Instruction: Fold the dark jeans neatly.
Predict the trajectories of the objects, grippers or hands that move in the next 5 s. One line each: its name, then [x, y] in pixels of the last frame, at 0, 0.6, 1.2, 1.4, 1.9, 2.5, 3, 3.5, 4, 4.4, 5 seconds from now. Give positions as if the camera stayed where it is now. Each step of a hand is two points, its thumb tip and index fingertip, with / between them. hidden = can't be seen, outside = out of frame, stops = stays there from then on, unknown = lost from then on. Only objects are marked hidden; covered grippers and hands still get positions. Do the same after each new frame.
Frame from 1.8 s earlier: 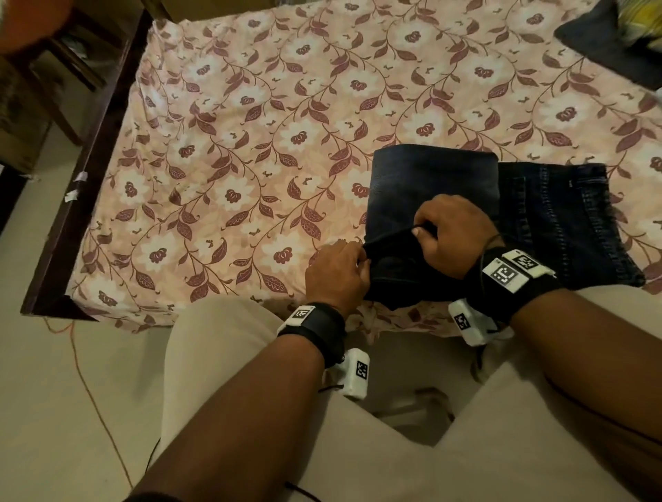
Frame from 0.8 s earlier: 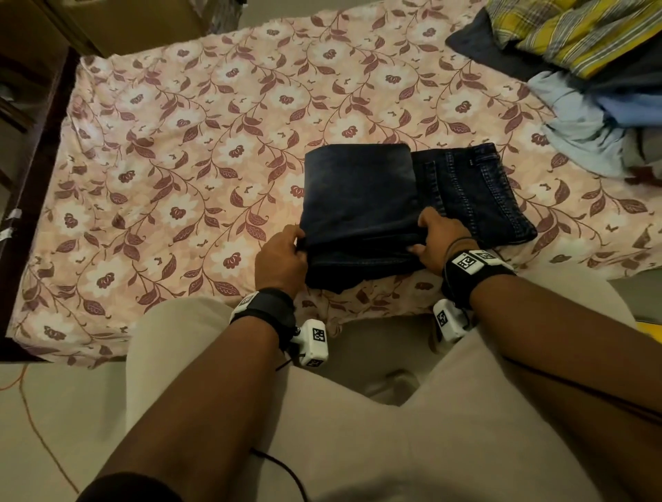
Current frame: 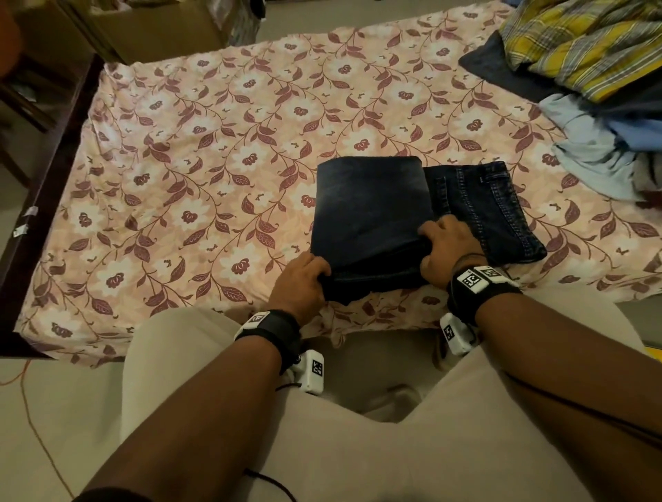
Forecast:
dark blue jeans: [409, 219] [409, 210] [409, 212] [399, 201] [402, 221] [401, 215] [408, 213] [473, 196] [471, 205] [475, 213] [430, 201]
left hand: [316, 285]/[326, 276] [355, 245]/[349, 237] [373, 283]/[359, 238] [373, 290]/[346, 233] [322, 278]/[330, 264] [368, 253]/[355, 216] [340, 243]/[319, 241] [456, 214]/[428, 204] [481, 262]/[475, 230] [455, 274]/[460, 251] [326, 253]/[330, 250]
right hand: [425, 258]/[422, 236] [394, 237]/[401, 228] [408, 218]/[426, 222] [387, 204]/[390, 192] [419, 230]/[420, 224] [382, 234]/[400, 192] [379, 252]/[397, 215] [466, 198]/[438, 203] [490, 231]/[493, 239] [522, 234]/[523, 236] [431, 207]/[427, 206]

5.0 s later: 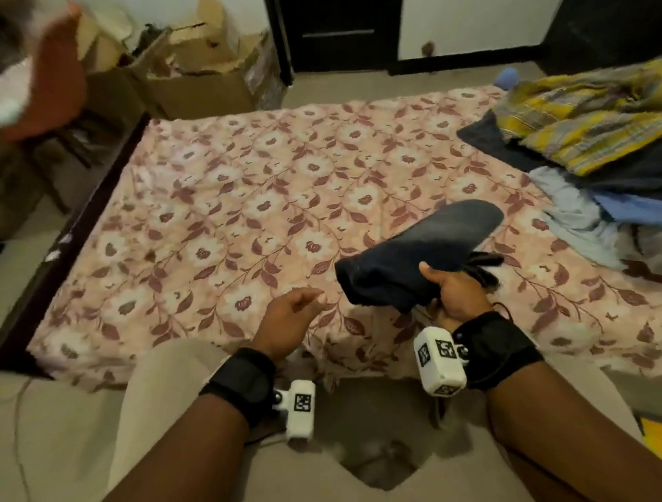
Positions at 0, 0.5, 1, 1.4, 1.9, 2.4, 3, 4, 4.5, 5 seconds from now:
dark blue jeans: [419, 257] [369, 289] [369, 290] [367, 293] [368, 287] [368, 287] [368, 287] [370, 292] [368, 264] [366, 279]
left hand: [321, 298]/[325, 295] [299, 310]/[292, 313] [325, 310]/[311, 329] [321, 322]/[316, 328] [372, 288]/[362, 253] [366, 296]/[335, 261] [361, 290]/[345, 259] [338, 302]/[327, 313] [335, 287]/[325, 279] [291, 306]/[295, 314]
right hand: [418, 262]/[415, 261] [326, 329]/[332, 343] [441, 294]/[443, 297] [442, 307]/[439, 312] [392, 277]/[404, 238] [373, 302]/[384, 264] [364, 295]/[369, 249] [409, 300]/[415, 305] [407, 282]/[417, 278] [431, 304]/[438, 313]

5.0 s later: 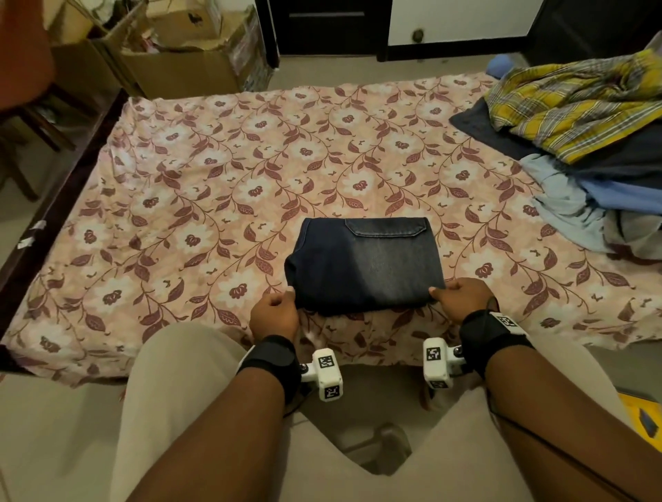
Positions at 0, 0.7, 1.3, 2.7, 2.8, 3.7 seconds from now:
left hand: [289, 292]/[294, 300] [308, 294]/[303, 295] [301, 297]/[304, 304] [368, 254]/[358, 226] [366, 262]/[348, 229] [347, 286]/[332, 276]
right hand: [429, 288]/[436, 297] [443, 296]/[444, 302] [443, 290]/[444, 295] [374, 253]/[390, 219] [373, 264]/[391, 230] [399, 266]/[400, 269]

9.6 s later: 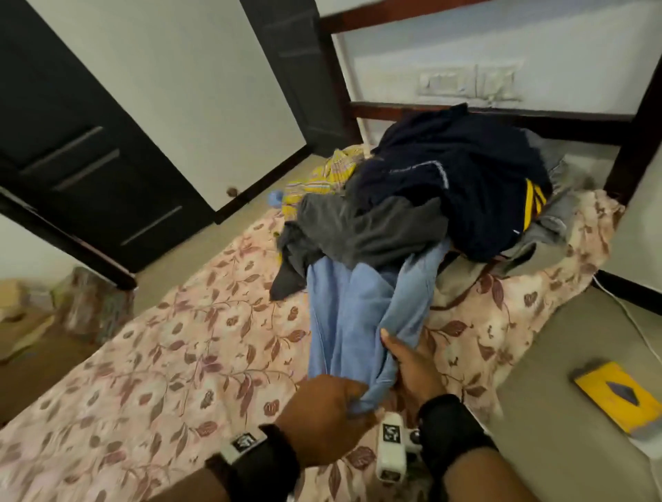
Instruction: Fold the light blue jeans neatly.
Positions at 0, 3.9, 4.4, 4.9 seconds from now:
light blue jeans: [367, 321] outside outside outside
left hand: [378, 417]/[351, 419] outside unknown
right hand: [382, 327]/[388, 325] [332, 418]/[308, 356] unknown

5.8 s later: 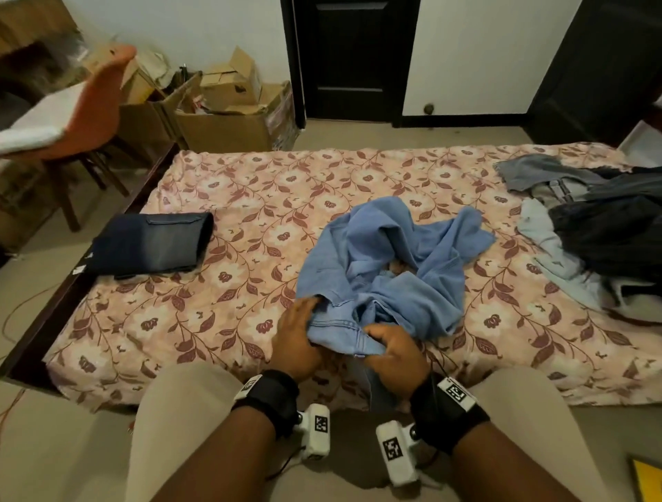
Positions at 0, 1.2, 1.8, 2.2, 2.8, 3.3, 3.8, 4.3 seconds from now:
light blue jeans: [383, 279] [462, 220] [519, 116] outside hidden [477, 200] [436, 214] [474, 191]
left hand: [329, 334]/[321, 298] [329, 35]/outside outside unknown
right hand: [353, 345]/[349, 341] outside/[655, 101] outside unknown

